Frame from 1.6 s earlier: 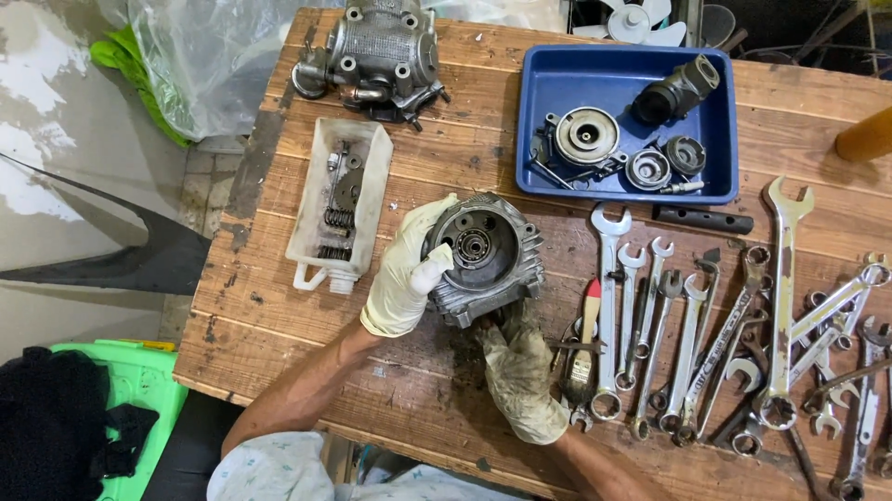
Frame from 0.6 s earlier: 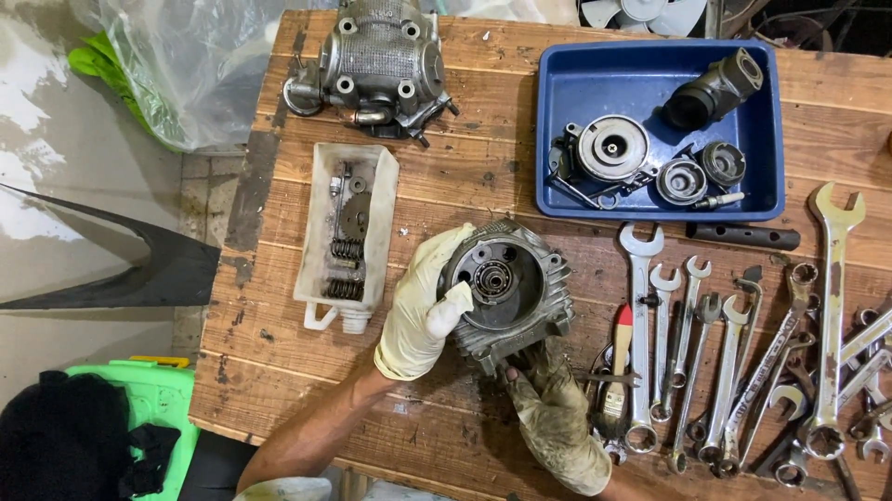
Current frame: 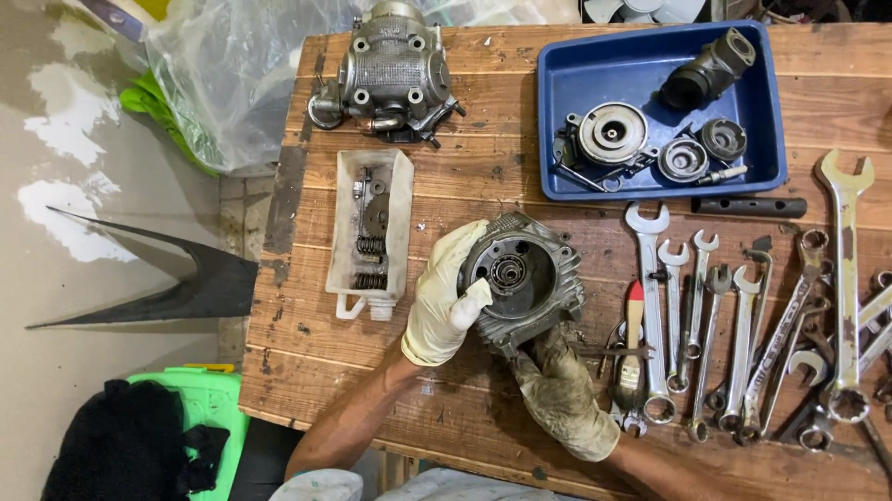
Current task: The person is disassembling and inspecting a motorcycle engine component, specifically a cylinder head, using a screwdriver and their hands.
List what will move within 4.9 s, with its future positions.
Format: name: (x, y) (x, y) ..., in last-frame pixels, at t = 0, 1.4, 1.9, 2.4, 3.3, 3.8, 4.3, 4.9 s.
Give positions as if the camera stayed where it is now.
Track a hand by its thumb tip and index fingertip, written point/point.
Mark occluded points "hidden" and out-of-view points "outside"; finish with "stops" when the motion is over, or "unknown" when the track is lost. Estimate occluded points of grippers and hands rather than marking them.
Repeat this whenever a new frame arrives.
left hand: (485, 281)/(477, 229) (479, 265)/(474, 221) (486, 275)/(481, 227) (493, 293)/(484, 235) (498, 305)/(485, 241) (494, 294)/(486, 235) (498, 300)/(487, 234) (499, 300)/(488, 233)
right hand: (557, 344)/(544, 323) (502, 358)/(513, 332) (600, 340)/(614, 308) (572, 283)/(578, 236) (553, 275)/(550, 236) (584, 300)/(581, 268) (585, 289)/(585, 261) (587, 301)/(586, 276)

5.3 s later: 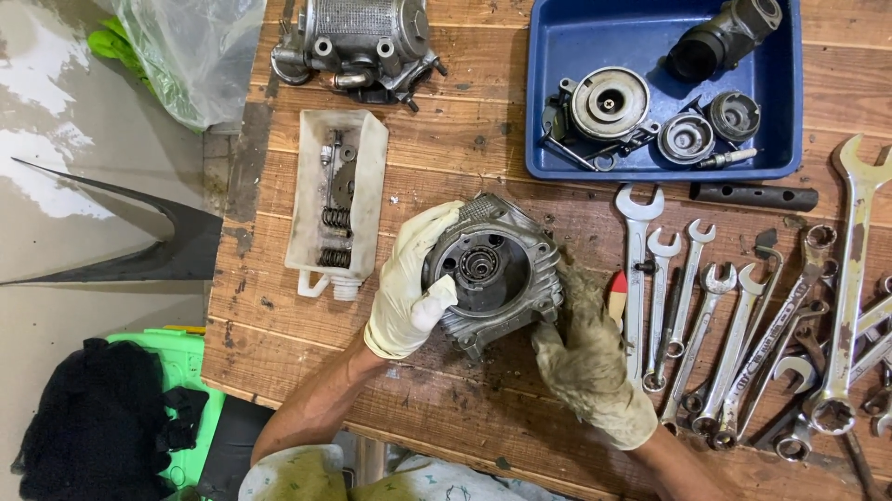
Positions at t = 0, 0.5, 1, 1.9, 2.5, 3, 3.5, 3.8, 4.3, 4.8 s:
right hand: (553, 321)/(567, 258) (536, 328)/(559, 260) (534, 314)/(558, 263) (537, 312)/(558, 272) (536, 313)/(558, 269) (538, 313)/(561, 266) (537, 312)/(558, 268) (536, 310)/(552, 271) (593, 305)/(534, 310) (519, 310)/(546, 259)

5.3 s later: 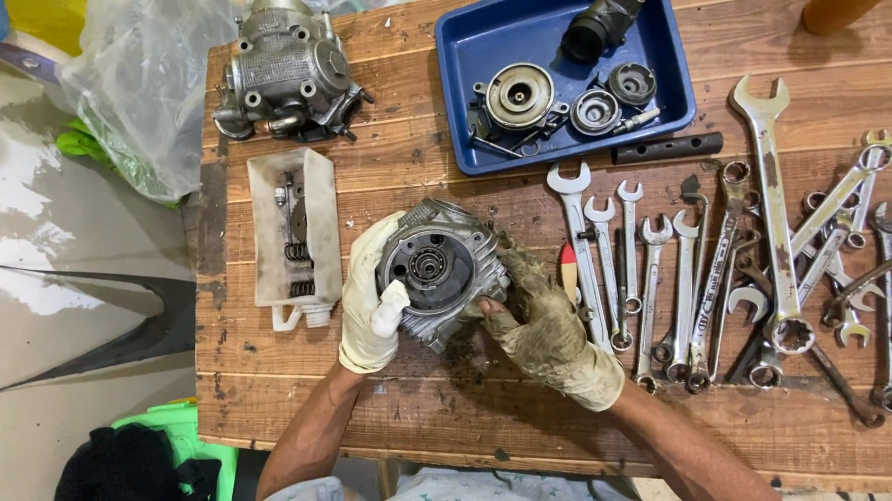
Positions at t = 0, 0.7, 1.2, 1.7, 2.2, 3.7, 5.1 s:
finned metal cylinder head with camshaft bearing: (439, 273) (444, 274) (459, 272) (453, 269) (456, 275) (448, 268) (463, 295)
round silver tappet cap: (595, 113) (595, 113) (595, 113) (595, 113) (595, 113) (595, 113) (614, 121)
left hand: (403, 287)/(395, 224) (405, 278)/(403, 223) (419, 274)/(416, 217) (417, 268)/(418, 215) (415, 276)/(415, 219) (406, 264)/(406, 214) (439, 324)/(444, 250)
right hand: (472, 304)/(493, 251) (471, 305)/(491, 258) (499, 296)/(502, 245) (545, 279)/(546, 214) (592, 180)/(592, 140) (602, 89)/(594, 48) (610, 143)/(601, 118)

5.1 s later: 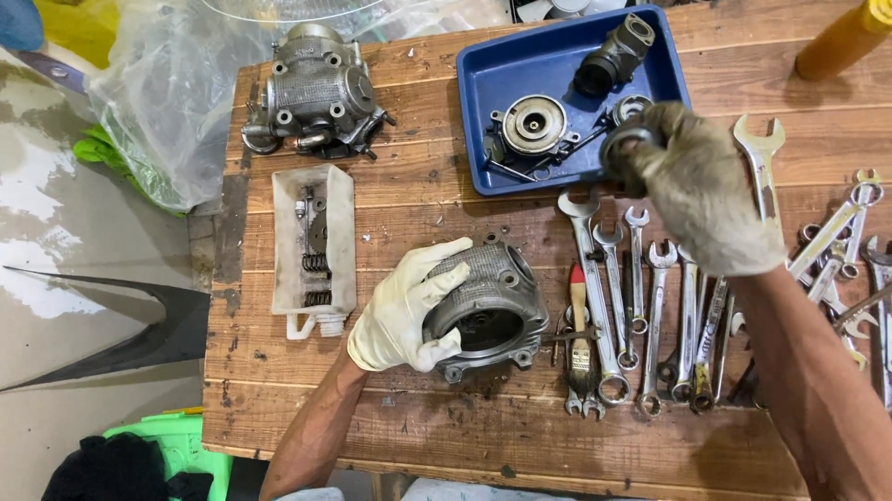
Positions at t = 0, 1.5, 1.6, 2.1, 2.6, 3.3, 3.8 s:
finned metal cylinder head with camshaft bearing: (485, 309) (463, 328) stops
round silver tappet cap: (629, 152) (513, 325) (514, 330) (539, 323) (519, 327) stops
left hand: (460, 337)/(469, 265) (438, 373)/(447, 334) (439, 380)/(448, 340) (456, 371)/(451, 284) (442, 390)/(454, 343) (442, 393)/(454, 344) (457, 378)/(451, 292)
right hand: (624, 172)/(617, 149) (522, 353)/(508, 290) (529, 362)/(512, 297) (534, 344)/(531, 289) (523, 349)/(519, 294) (523, 354)/(520, 294) (519, 360)/(501, 297)

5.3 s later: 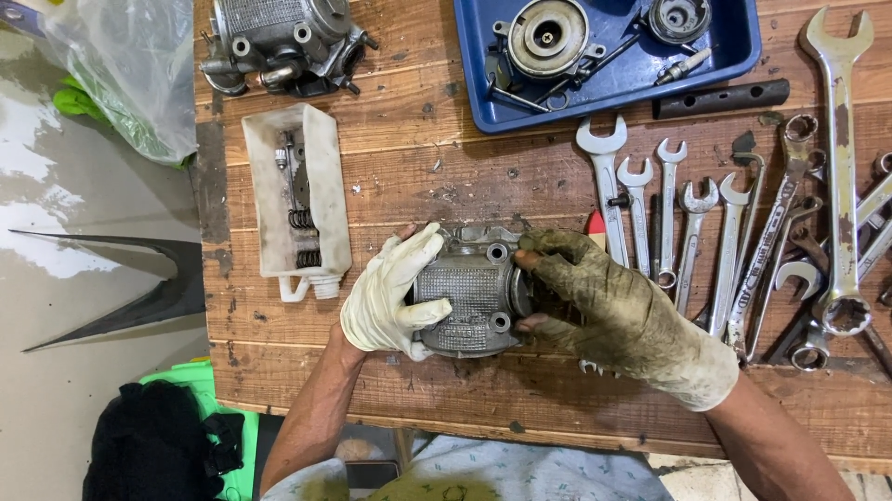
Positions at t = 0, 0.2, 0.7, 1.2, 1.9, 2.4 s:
left hand: (431, 361)/(451, 306) (423, 364)/(451, 307) (434, 359)/(452, 307) (446, 358)/(457, 277) (433, 366)/(452, 304) (431, 365)/(450, 306)

